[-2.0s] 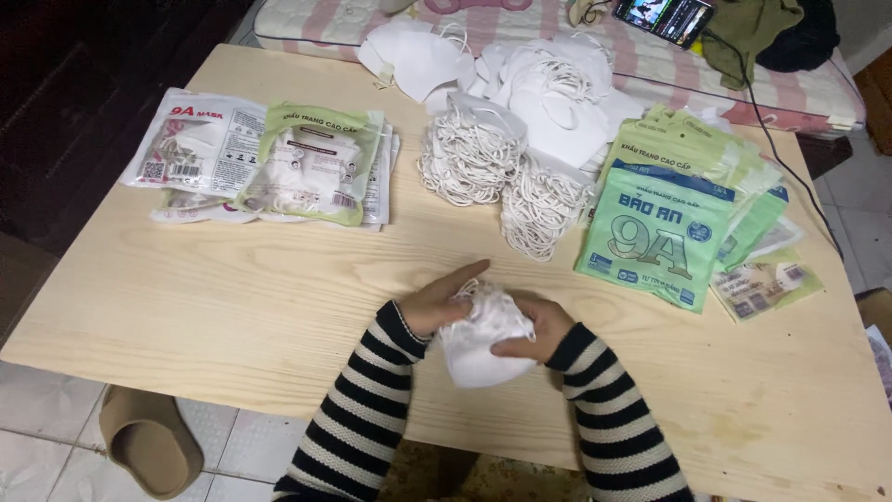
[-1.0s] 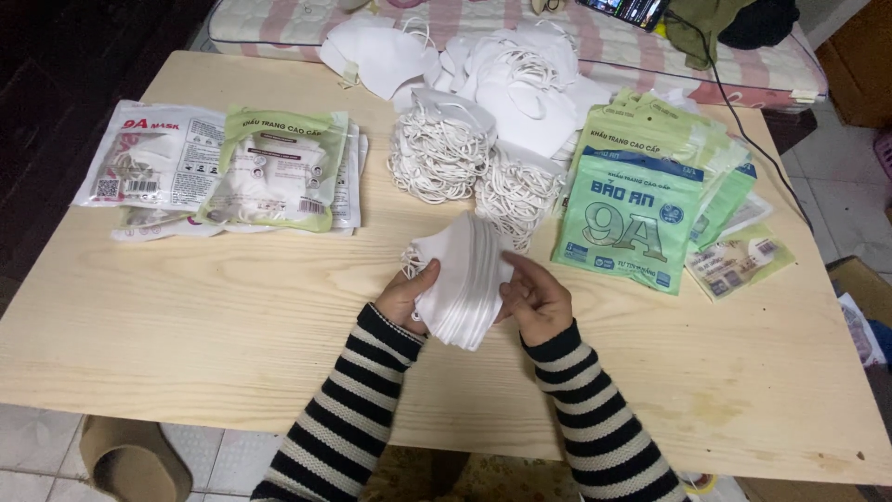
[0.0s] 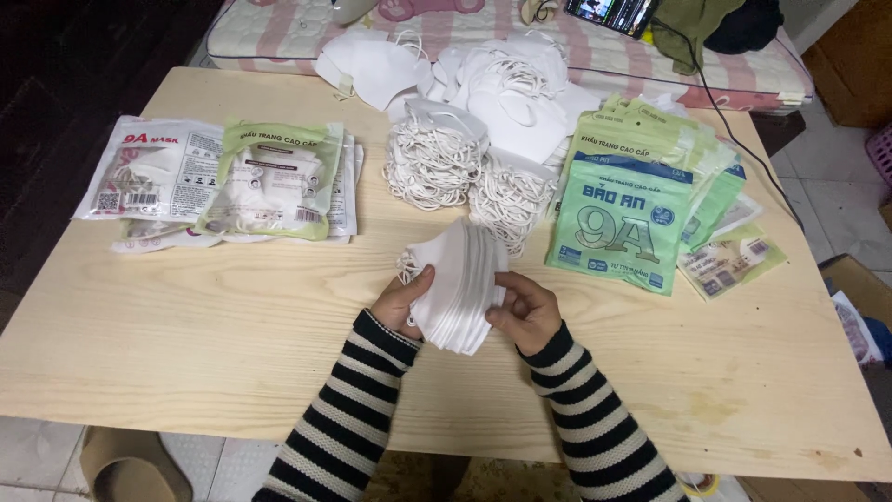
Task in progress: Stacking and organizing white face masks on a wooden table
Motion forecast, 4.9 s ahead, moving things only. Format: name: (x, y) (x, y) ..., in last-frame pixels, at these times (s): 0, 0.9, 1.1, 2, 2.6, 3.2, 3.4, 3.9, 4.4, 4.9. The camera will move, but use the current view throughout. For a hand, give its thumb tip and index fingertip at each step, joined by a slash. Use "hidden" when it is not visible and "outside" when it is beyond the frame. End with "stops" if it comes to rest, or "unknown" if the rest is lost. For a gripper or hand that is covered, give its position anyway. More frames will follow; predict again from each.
left hand: (437, 265)/(448, 253) (441, 266)/(450, 253) (441, 266)/(449, 252) (440, 270)/(449, 259) (440, 272)/(449, 259) (444, 270)/(454, 257) (443, 269)/(453, 258) (442, 270)/(452, 261) (444, 269)/(454, 258) (457, 274)/(453, 256)
right hand: (490, 310)/(492, 277) (483, 309)/(492, 264) (481, 308)/(492, 262) (498, 288)/(510, 244) (491, 295)/(492, 268) (489, 298)/(496, 262) (492, 289)/(505, 246) (498, 287)/(508, 247) (483, 302)/(492, 263) (486, 291)/(519, 238)

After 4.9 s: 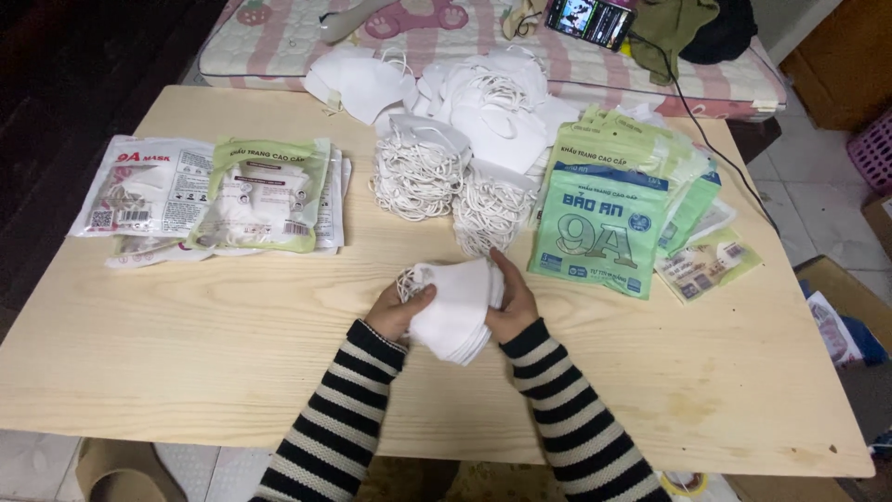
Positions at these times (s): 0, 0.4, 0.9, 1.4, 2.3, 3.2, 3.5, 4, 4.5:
thick stack of white face masks: (452, 307) (562, 239) (440, 292) (381, 291) (353, 300) (268, 337) (305, 363) (548, 340) (581, 341)
green Bao An 9A mask bag: (599, 229) (599, 229) (599, 229) (599, 229) (605, 224) (472, 320) (392, 338) (392, 338) (374, 336)
small stack of white face masks: hidden (496, 281) (496, 281) (486, 292) (460, 306) stops
left hand: (440, 284)/(437, 266) (413, 276)/(405, 257) (416, 287)/(424, 272) (386, 298)/(373, 279) (359, 311)/(356, 284) (275, 356)/(263, 315) (314, 378)/(284, 346) (460, 381)/(436, 318) (438, 346)/(425, 293)
right hand: (469, 301)/(501, 248) (569, 262)/(604, 258) (471, 304)/(491, 274) (477, 311)/(491, 268) (604, 287)/(606, 264) (443, 354)/(443, 345) (431, 343)/(413, 334) (536, 346)/(547, 341) (572, 340)/(571, 332)

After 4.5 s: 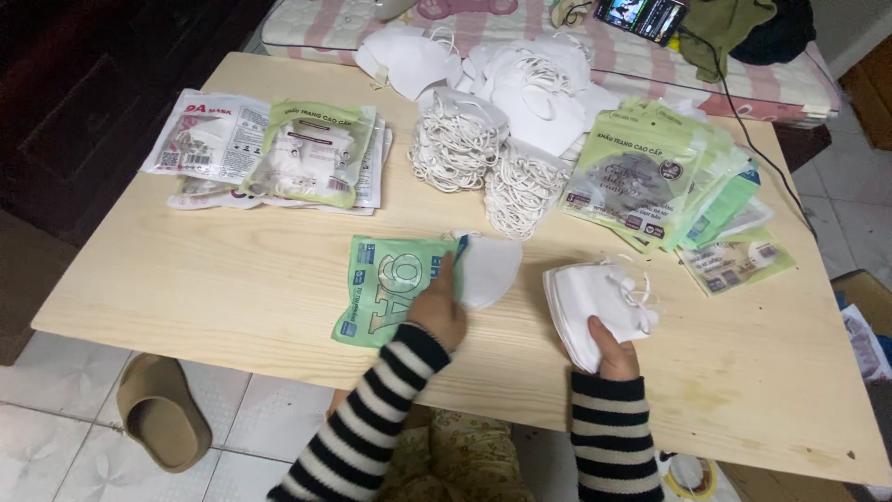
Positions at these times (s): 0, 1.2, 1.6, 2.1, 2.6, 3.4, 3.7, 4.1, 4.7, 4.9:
green Bao An 9A mask bag: (399, 290) (381, 344) (389, 375) (365, 356) (366, 375) (234, 143) stops
small stack of white face masks: (488, 269) (488, 269) (488, 269) (488, 269) (488, 269) (467, 273) (474, 273) stops
left hand: (457, 305)/(450, 256) (451, 363)/(458, 354) (489, 415)/(499, 410) (303, 346)/(267, 314) (339, 373)/(328, 330) (383, 224)/(379, 188) (456, 226)/(454, 217) (457, 243)/(447, 217) (473, 252)/(473, 234) (465, 243)/(474, 238)
right hand: (588, 309)/(588, 304) (441, 348)/(450, 343) (422, 346)/(424, 347) (427, 326)/(410, 337) (394, 325)/(377, 325) (476, 258)/(498, 245) (483, 272)/(520, 251) (494, 258)/(508, 231) (490, 256)/(511, 230) (492, 258)/(501, 238)

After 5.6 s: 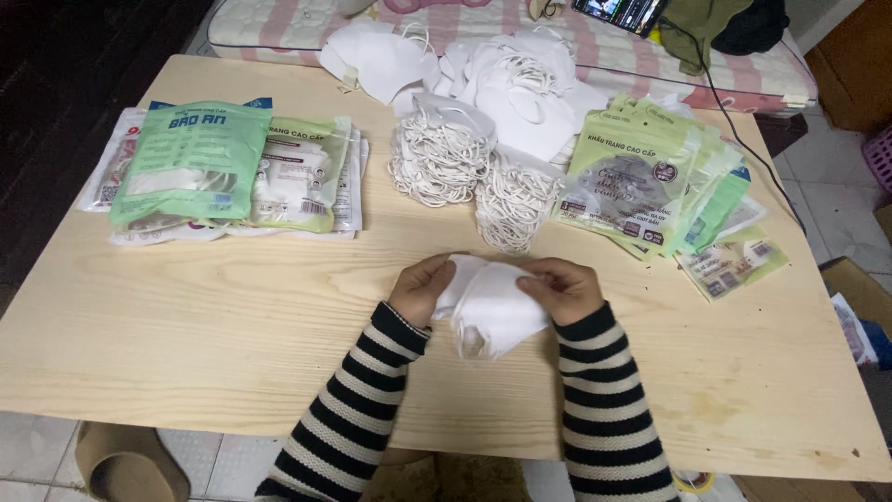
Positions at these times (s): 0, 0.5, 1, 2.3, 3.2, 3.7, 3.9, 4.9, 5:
small stack of white face masks: (488, 305) (479, 304) (471, 305) (415, 265) (424, 279) (437, 282) (460, 307) (468, 312) (471, 313)
bunch of white masks with ear loops: hidden hidden hidden (517, 261) (564, 266) (541, 284) (544, 287) (551, 290) (551, 290)
left hand: (455, 256)/(466, 251) (461, 267)/(474, 264) (457, 259)/(471, 262) (382, 235)/(386, 229) (402, 246)/(406, 241) (417, 251)/(420, 245) (447, 266)/(452, 260) (454, 268)/(465, 263) (454, 268)/(465, 263)
right hand: (517, 282)/(523, 268) (494, 276)/(500, 266) (489, 278)/(491, 270) (544, 277)/(529, 260) (581, 259)/(639, 208) (546, 268)/(557, 232) (548, 277)/(557, 245) (501, 279)/(498, 269) (490, 280)/(490, 272)

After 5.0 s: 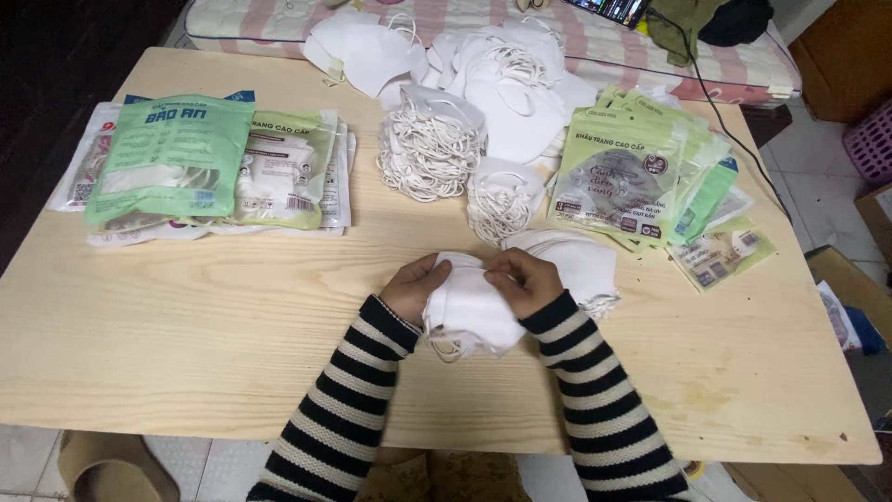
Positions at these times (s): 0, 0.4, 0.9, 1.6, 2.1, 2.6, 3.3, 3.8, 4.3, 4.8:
right hand: (488, 273)/(488, 264) (512, 263)/(513, 248) (555, 267)/(557, 243) (565, 254)/(565, 247) (572, 250)/(573, 244) (497, 265)/(503, 256) (556, 271)/(556, 239) (569, 247)/(575, 243) (484, 270)/(485, 264) (554, 273)/(569, 246)

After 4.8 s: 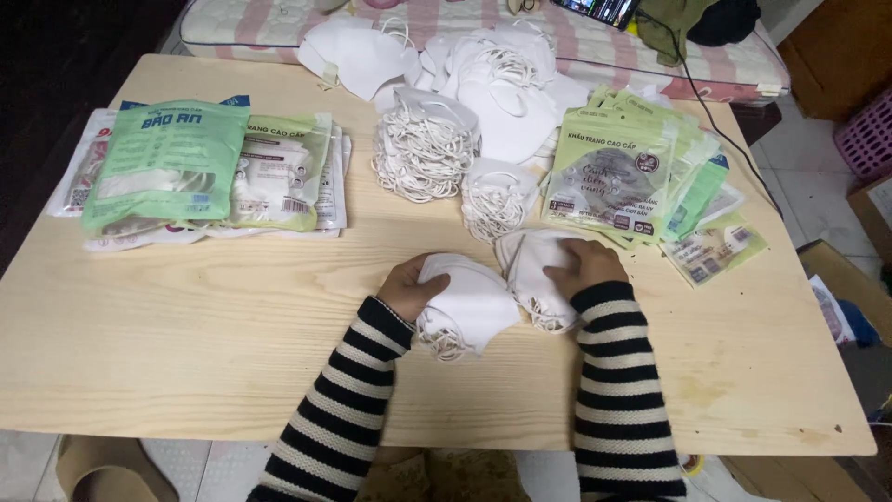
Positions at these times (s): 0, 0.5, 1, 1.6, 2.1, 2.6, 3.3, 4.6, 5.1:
bunch of white masks with ear loops: (541, 276) (541, 276) (541, 276) (541, 276) (541, 276) (541, 276) (560, 265) (523, 270) (534, 272)
left hand: (448, 273)/(450, 256) (446, 272)/(449, 255) (445, 267)/(448, 255) (447, 264)/(452, 255) (440, 259)/(446, 253) (440, 274)/(437, 223) (437, 271)/(449, 261) (426, 249)/(438, 260) (439, 261)/(441, 256)
right hand: (549, 270)/(563, 243) (559, 242)/(576, 236) (501, 259)/(508, 247) (482, 257)/(492, 252) (478, 279)/(489, 265) (555, 264)/(572, 233) (583, 229)/(596, 224) (532, 240)/(544, 234) (545, 243)/(549, 231)

